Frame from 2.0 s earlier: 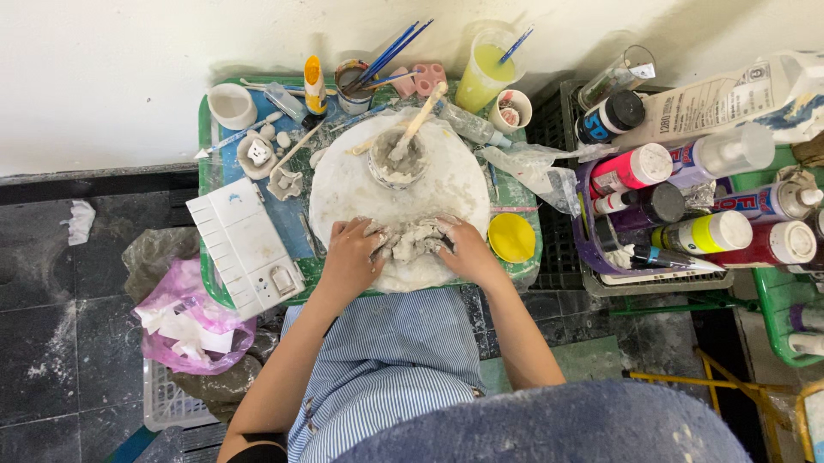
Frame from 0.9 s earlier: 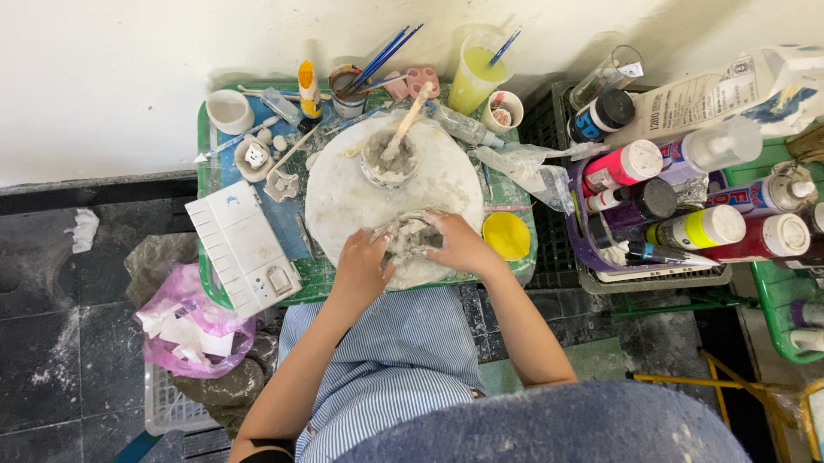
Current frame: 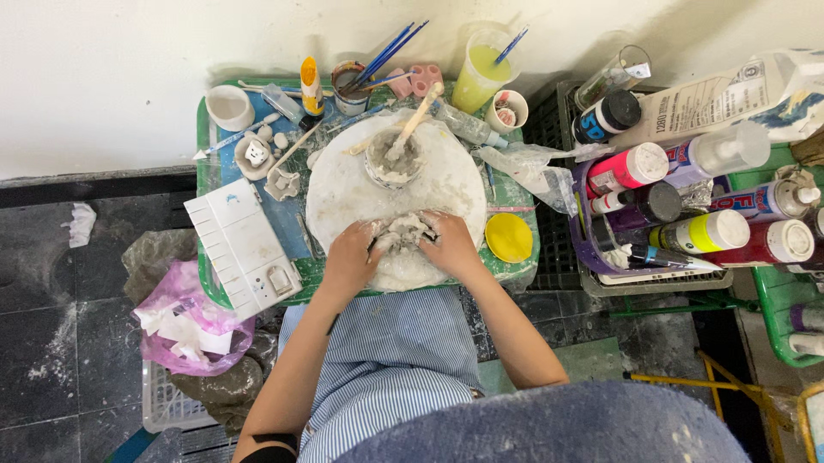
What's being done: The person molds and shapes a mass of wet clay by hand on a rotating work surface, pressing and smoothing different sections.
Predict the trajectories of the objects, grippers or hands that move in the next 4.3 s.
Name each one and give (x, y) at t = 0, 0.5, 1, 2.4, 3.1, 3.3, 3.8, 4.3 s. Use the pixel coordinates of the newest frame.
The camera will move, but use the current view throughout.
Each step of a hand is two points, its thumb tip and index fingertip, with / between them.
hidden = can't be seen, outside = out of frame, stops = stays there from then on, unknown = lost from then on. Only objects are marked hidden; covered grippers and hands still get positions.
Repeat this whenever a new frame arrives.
lump of wet gray clay: (404, 234) (407, 236) (408, 236) (389, 239) (383, 239) (383, 238) (414, 230) (415, 231)
left hand: (380, 250)/(374, 234) (385, 267)/(383, 236) (391, 256)/(387, 230) (383, 264)/(378, 237) (386, 258)/(380, 235) (384, 256)/(379, 236) (375, 264)/(367, 223) (379, 242)/(377, 228)
right hand: (420, 243)/(419, 217) (428, 238)/(423, 212) (417, 245)/(416, 215) (411, 248)/(395, 219) (410, 245)/(392, 217) (408, 244)/(389, 215) (455, 222)/(456, 197) (454, 246)/(457, 216)

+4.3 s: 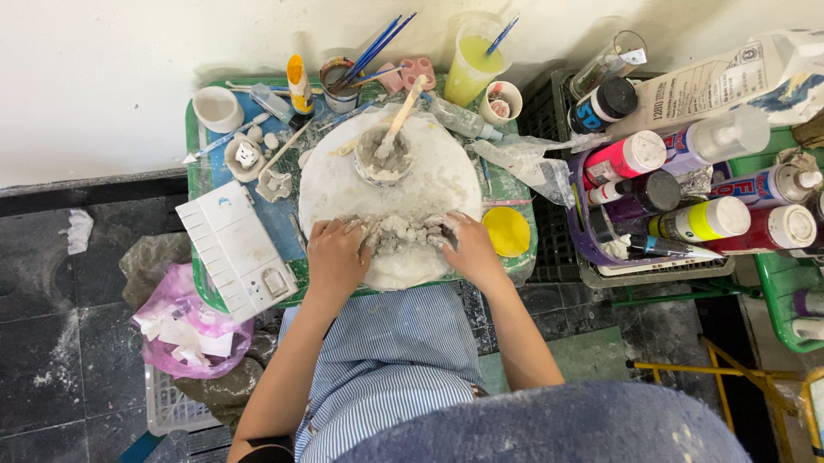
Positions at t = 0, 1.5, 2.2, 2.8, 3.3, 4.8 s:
lump of wet gray clay: (403, 233) (403, 234) (386, 237) (381, 230) (372, 227) (396, 237)
left hand: (366, 246)/(364, 232) (385, 251)/(386, 224) (371, 263)/(361, 237) (363, 255)/(349, 229) (360, 248)/(354, 221) (376, 273)/(366, 220)
right hand: (443, 246)/(445, 216) (423, 249)/(418, 224) (420, 239)/(419, 217) (406, 243)/(403, 204) (397, 236)/(382, 206) (407, 256)/(412, 204)

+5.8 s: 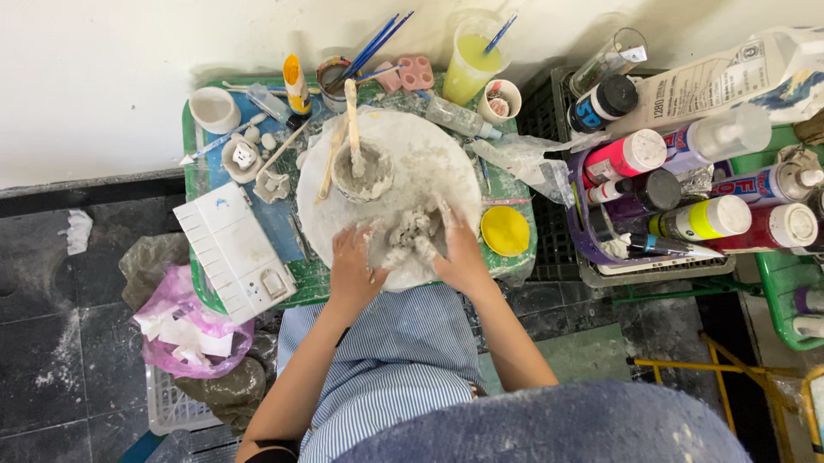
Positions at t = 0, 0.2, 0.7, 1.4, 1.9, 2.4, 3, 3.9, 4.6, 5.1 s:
lump of wet gray clay: (411, 231) (406, 237) (421, 232) (418, 230) (460, 183) (432, 210) (429, 208) (424, 205) (422, 211) (482, 193)
left hand: (384, 268)/(370, 227) (373, 263)/(358, 223) (365, 258)/(352, 221) (364, 262)/(352, 221) (365, 259)/(349, 219) (356, 258)/(339, 217) (360, 261)/(345, 221) stops
right hand: (419, 243)/(437, 193) (402, 271)/(420, 203) (411, 255)/(426, 204) (409, 250)/(410, 217) (467, 179)/(458, 158) (433, 213)/(444, 180) (427, 203)/(466, 162) (412, 212)/(418, 190) (410, 236)/(433, 179) (480, 196)/(481, 177)

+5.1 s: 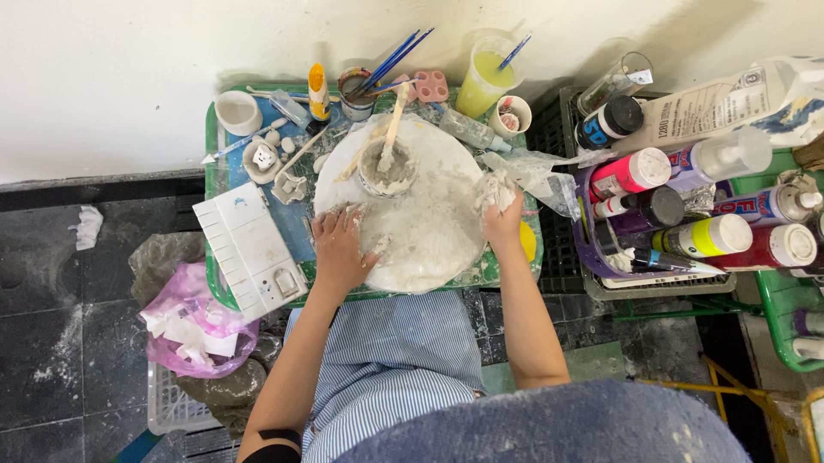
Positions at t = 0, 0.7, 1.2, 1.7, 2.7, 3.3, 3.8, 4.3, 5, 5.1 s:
lump of wet gray clay: (493, 193) (423, 232) (425, 237) (429, 233) (420, 222) (418, 223) (407, 228) stops
left hand: (377, 252)/(356, 210) (402, 261)/(392, 228) (420, 252)/(407, 215) (413, 254)/(402, 214) (389, 241)/(394, 218) (372, 253)/(359, 221) (389, 252)/(374, 219) (404, 241)/(384, 205) (376, 242)/(371, 228) (376, 240)/(370, 223)
right hand: (491, 196)/(493, 178) (444, 222)/(440, 207) (440, 249)/(436, 233) (447, 232)/(447, 210) (444, 232)/(446, 208) (444, 239)/(449, 209) (431, 246)/(435, 215) (430, 249)/(437, 217) (436, 235)/(443, 206) (407, 242)/(408, 206)

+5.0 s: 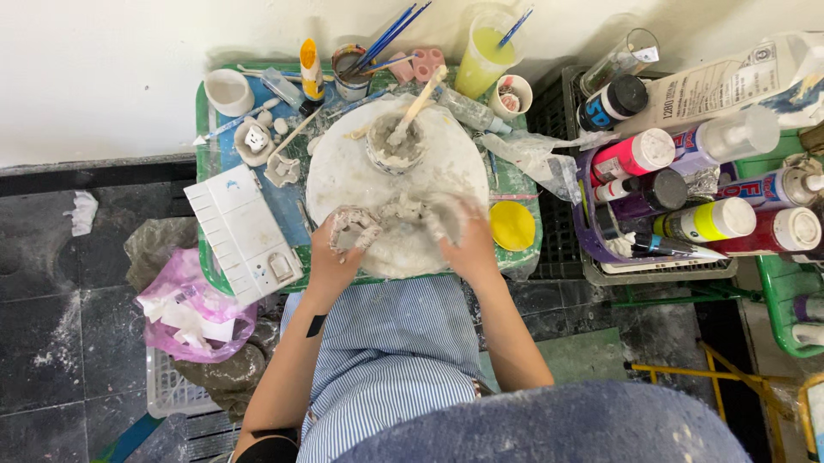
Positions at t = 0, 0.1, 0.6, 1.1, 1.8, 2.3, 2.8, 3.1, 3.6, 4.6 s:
lump of wet gray clay: (406, 212) (402, 214) (440, 195) (395, 211) (409, 228) (423, 235) (466, 223) (469, 222) (469, 210) (436, 227)
left hand: (372, 235)/(366, 220) (371, 233)/(365, 215) (362, 230)/(362, 209) (391, 214)/(394, 199) (408, 231)/(396, 201) (441, 290)/(424, 217) (336, 249)/(332, 232) (344, 233)/(338, 218) (343, 220)/(341, 197) (389, 228)/(383, 201)
right hand: (434, 227)/(441, 197) (403, 235)/(404, 197) (451, 185)/(453, 163) (411, 240)/(405, 208) (435, 204)/(410, 188) (430, 221)/(417, 203) (456, 221)/(465, 207) (454, 219)/(463, 209) (456, 204)/(467, 195) (426, 230)/(437, 214)

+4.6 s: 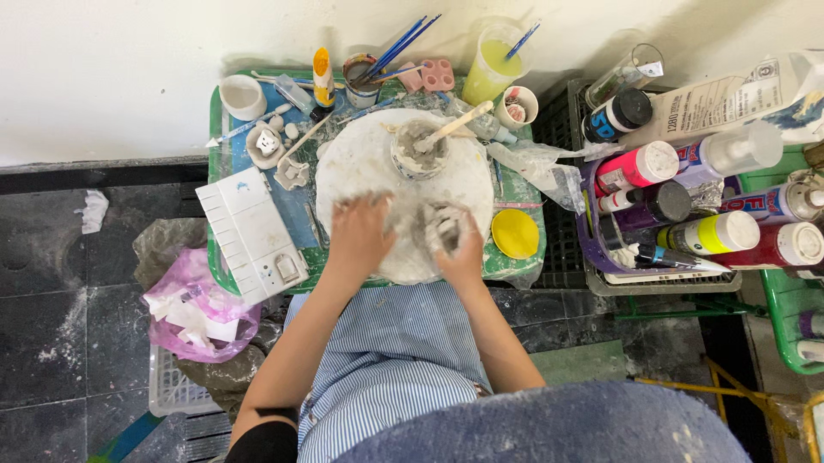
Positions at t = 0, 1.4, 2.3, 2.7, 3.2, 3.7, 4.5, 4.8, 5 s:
lump of wet gray clay: (440, 228) (426, 227) (430, 223) (419, 225) (414, 218) (424, 219) stops
left hand: (394, 226)/(389, 201) (403, 243)/(403, 213) (423, 251)/(418, 218) (370, 265)/(361, 236) (362, 240)/(351, 208) (386, 224)/(373, 193) (380, 239)/(373, 200) stops
right hand: (431, 229)/(441, 215) (446, 234)/(452, 197) (452, 222)/(459, 196) (408, 248)/(414, 200) (406, 224)/(410, 202) (409, 223)/(420, 215) (422, 239)/(437, 195) (429, 230)/(429, 198) (427, 229)/(422, 203)

